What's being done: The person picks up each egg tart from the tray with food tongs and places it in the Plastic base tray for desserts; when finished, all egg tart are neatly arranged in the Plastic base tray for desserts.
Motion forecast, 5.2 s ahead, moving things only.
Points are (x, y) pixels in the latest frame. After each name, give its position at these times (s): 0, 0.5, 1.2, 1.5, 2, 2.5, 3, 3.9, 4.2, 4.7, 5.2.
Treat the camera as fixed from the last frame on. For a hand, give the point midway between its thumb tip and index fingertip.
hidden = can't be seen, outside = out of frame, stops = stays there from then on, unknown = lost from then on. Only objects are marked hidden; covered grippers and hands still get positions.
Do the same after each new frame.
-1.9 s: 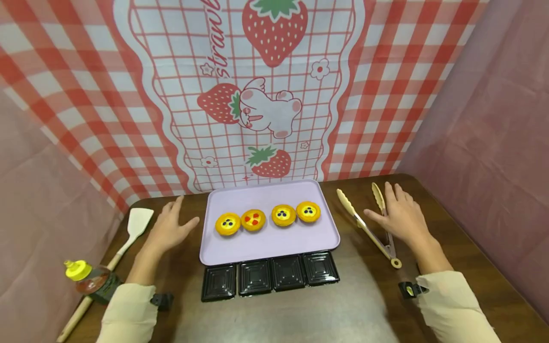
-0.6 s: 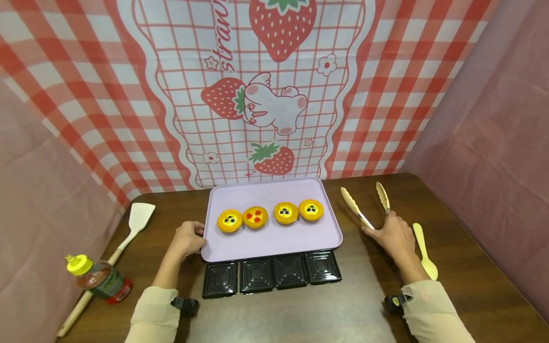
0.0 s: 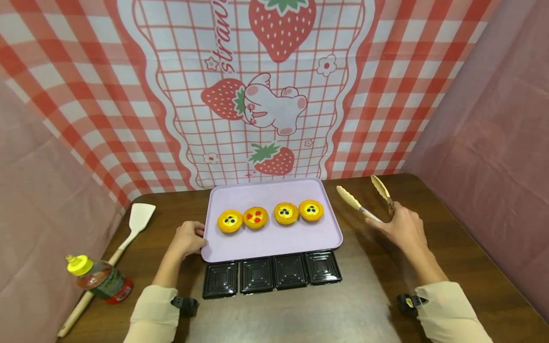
cream-tipped food tongs: (377, 209) (358, 208) (336, 218) (336, 219) (337, 220) (350, 227) (364, 251) (359, 268) (358, 268) (360, 264) (358, 253)
blueberry egg tart: (311, 210) (311, 210) (311, 210) (311, 210) (311, 212) (319, 216) (324, 241) (322, 261) stops
right hand: (378, 218) (361, 213) (344, 225) (345, 225) (346, 225) (361, 233) (375, 256) (369, 272) (369, 272) (372, 268) (368, 256)

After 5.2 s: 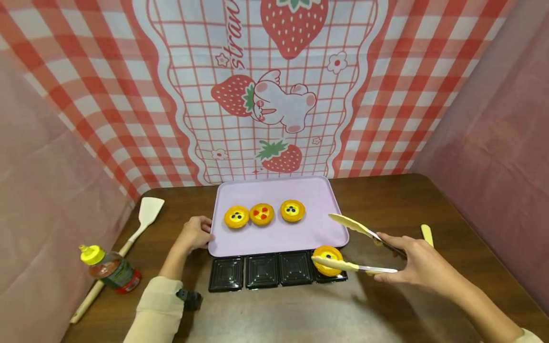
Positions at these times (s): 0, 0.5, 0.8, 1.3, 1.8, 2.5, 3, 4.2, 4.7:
cream-tipped food tongs: (365, 252) (347, 228) (330, 221) (319, 216) (317, 217) (317, 214) (326, 217) (328, 260) (326, 263)
blueberry egg tart: (293, 211) (293, 211) (293, 211) (293, 211) (292, 210) (292, 207) (296, 209) (292, 259) (293, 264)
right hand: (376, 256) (353, 231) (336, 224) (327, 220) (325, 222) (327, 219) (335, 222) (335, 264) (333, 267)

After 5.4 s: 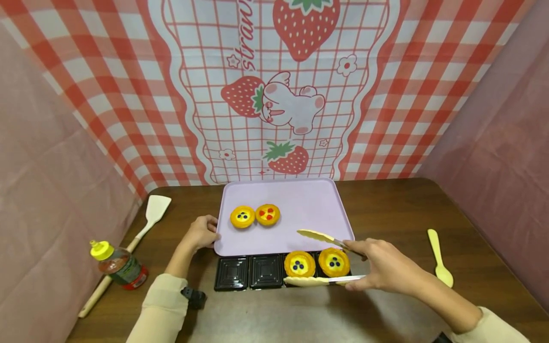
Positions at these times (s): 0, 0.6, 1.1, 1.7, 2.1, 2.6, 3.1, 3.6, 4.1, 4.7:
cream-tipped food tongs: (333, 261) (328, 235) (312, 218) (293, 218) (293, 217) (295, 216) (299, 214) (302, 228) (304, 246) (299, 263)
strawberry egg tart: (268, 215) (268, 215) (268, 215) (268, 215) (267, 214) (269, 213) (272, 210) (270, 226) (267, 246) (265, 265)
right hand: (344, 263) (339, 238) (318, 222) (300, 220) (301, 221) (303, 220) (308, 217) (311, 230) (312, 248) (310, 262)

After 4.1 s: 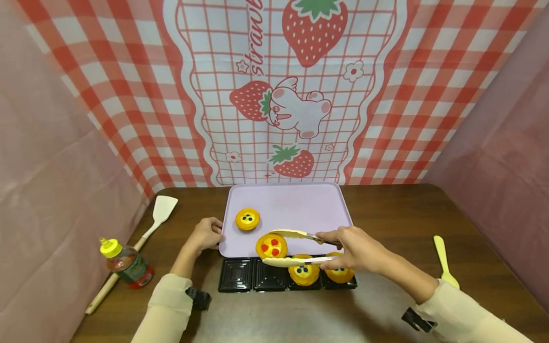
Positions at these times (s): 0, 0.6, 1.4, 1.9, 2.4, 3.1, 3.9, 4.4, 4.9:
cream-tipped food tongs: (309, 249) (304, 265) (302, 267) (300, 259) (299, 254) (282, 223) (273, 220) stops
strawberry egg tart: (272, 248) (269, 266) stops
right hand: (317, 250) (315, 265) (310, 266) (310, 261) (310, 254) (290, 225) (281, 222) stops

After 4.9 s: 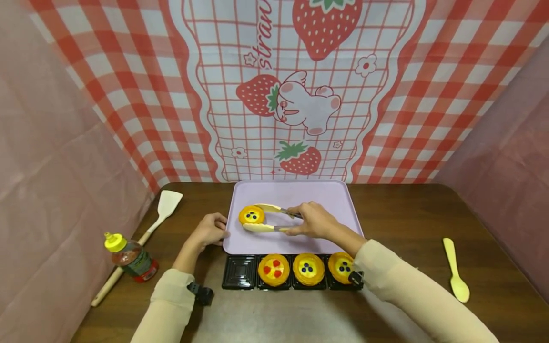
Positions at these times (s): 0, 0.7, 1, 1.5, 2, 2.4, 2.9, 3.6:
cream-tipped food tongs: (278, 219) (278, 246) (275, 258) (272, 264) (270, 263) (270, 259) (325, 222) (393, 219)
blueberry egg tart: (251, 216) (244, 247) (241, 261) (240, 268) stops
right hand: (286, 222) (287, 248) (286, 258) (280, 264) (280, 263) (281, 258) (332, 227) (396, 222)

